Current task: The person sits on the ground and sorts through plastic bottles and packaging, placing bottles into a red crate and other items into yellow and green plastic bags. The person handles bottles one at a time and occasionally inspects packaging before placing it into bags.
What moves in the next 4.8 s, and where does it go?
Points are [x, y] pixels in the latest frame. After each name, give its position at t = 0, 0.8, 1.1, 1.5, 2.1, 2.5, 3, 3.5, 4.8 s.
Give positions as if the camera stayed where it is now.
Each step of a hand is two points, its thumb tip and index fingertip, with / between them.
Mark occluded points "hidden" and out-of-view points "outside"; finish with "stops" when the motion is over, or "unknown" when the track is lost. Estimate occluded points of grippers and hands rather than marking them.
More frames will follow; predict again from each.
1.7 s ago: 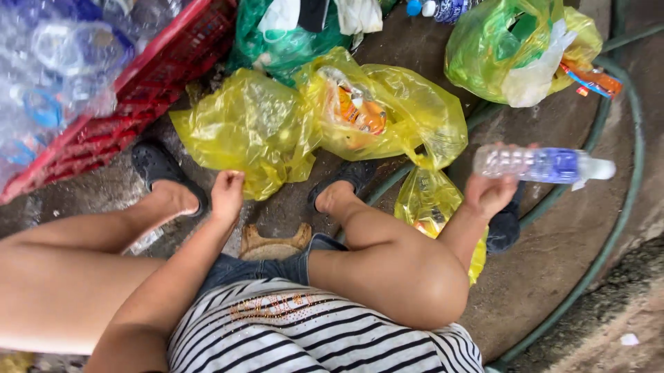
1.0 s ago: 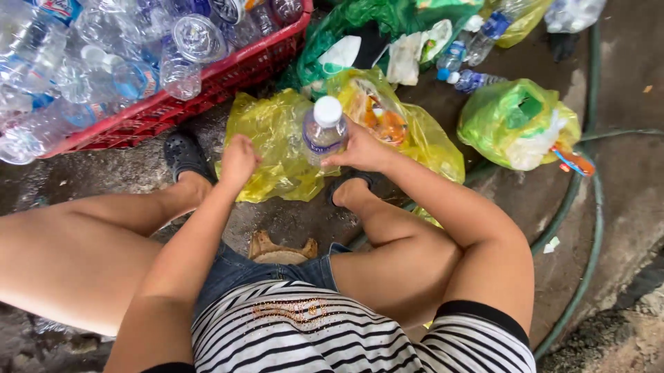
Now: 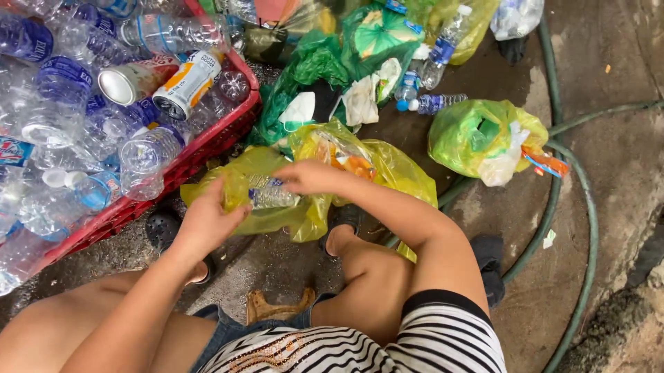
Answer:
crumpled yellow plastic bag: [249, 192] [282, 145] stops
yellow plastic bag with food wrappers: [363, 166] [363, 166] [363, 166] [363, 166] [374, 170] [352, 171] [331, 151] [377, 194] [428, 169]
green plastic bag with scraps: [301, 83] [301, 83] [318, 36] [315, 46] [370, 68] [464, 97] [416, 180] [421, 160] [405, 163]
left hand: [243, 202]/[229, 180] [270, 105]/[254, 107] [289, 96]/[289, 94] [300, 104]/[294, 104] [325, 178]/[315, 176] [293, 176]/[274, 161] [314, 141]/[309, 130] [358, 159]/[348, 163] [361, 170]/[358, 158]
right hand: [292, 185]/[280, 171] [321, 89]/[322, 51] [296, 122]/[306, 71] [318, 93]/[323, 79] [378, 81]/[380, 70] [494, 93]/[504, 77] [462, 168]/[444, 157] [443, 162]/[444, 156] [492, 170]/[490, 165]

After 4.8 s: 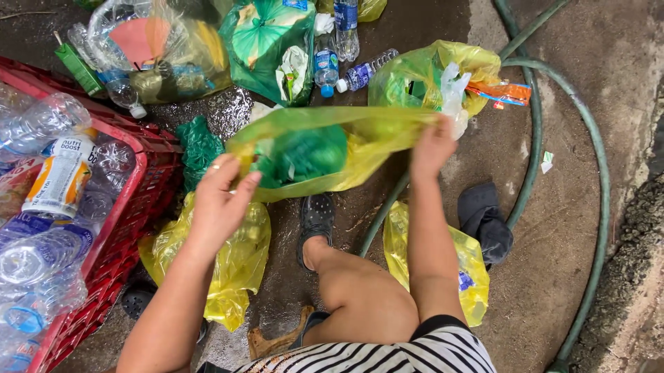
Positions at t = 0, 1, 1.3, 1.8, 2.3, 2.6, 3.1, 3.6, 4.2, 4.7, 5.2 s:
crumpled yellow plastic bag: [220, 259] [201, 234] [202, 222] [231, 176] [228, 193] stops
yellow plastic bag with food wrappers: [337, 150] [348, 183] stops
green plastic bag with scraps: [301, 155] [323, 172] stops
clear bottle with light blue label: [326, 64] [326, 64] [320, 45] [297, 74] [204, 124] [190, 134] [222, 107] outside outside outside outside
blue bottle cap: [327, 91] hidden hidden [346, 56] [283, 52] [245, 50] [208, 58] [167, 67] [96, 164] [127, 167] [127, 167]
left hand: [260, 177]/[256, 164] [262, 253]/[249, 210] [244, 212]/[246, 199] [269, 165]/[228, 119] [218, 164]/[193, 144] [184, 165]/[217, 172] [210, 141]/[175, 111] outside outside outside [201, 215]/[158, 181]
right hand: [429, 122]/[425, 117] [323, 99]/[319, 72] [329, 93]/[326, 68] [338, 55]/[344, 51] [269, 45]/[273, 69] [248, 54]/[242, 56] [261, 38]/[261, 51] [184, 71]/[185, 57] [145, 156]/[120, 140] [145, 94]/[147, 83] [264, 130]/[273, 119]

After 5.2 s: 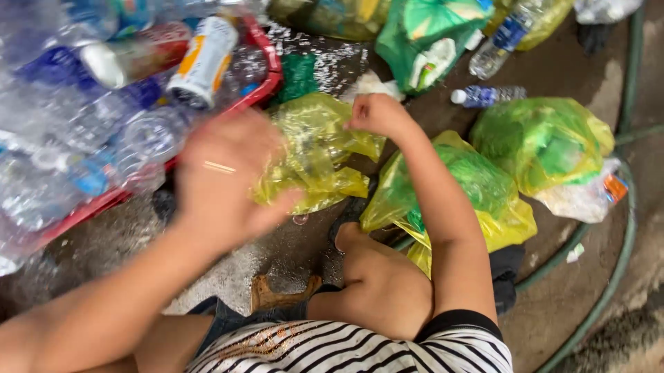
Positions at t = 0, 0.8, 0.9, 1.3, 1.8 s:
clear bottle with purple label and white cap: [488, 96] [469, 114] [471, 115] [473, 125] [593, 237]
left hand: [289, 186]/[266, 139] [331, 211]/[330, 190] [328, 207]/[327, 187] [316, 216]/[315, 200] [385, 198]/[380, 141]
right hand: [343, 116]/[355, 108] [415, 128]/[416, 121] [414, 126]/[420, 127] [413, 142]/[411, 133] [480, 152]/[478, 131]

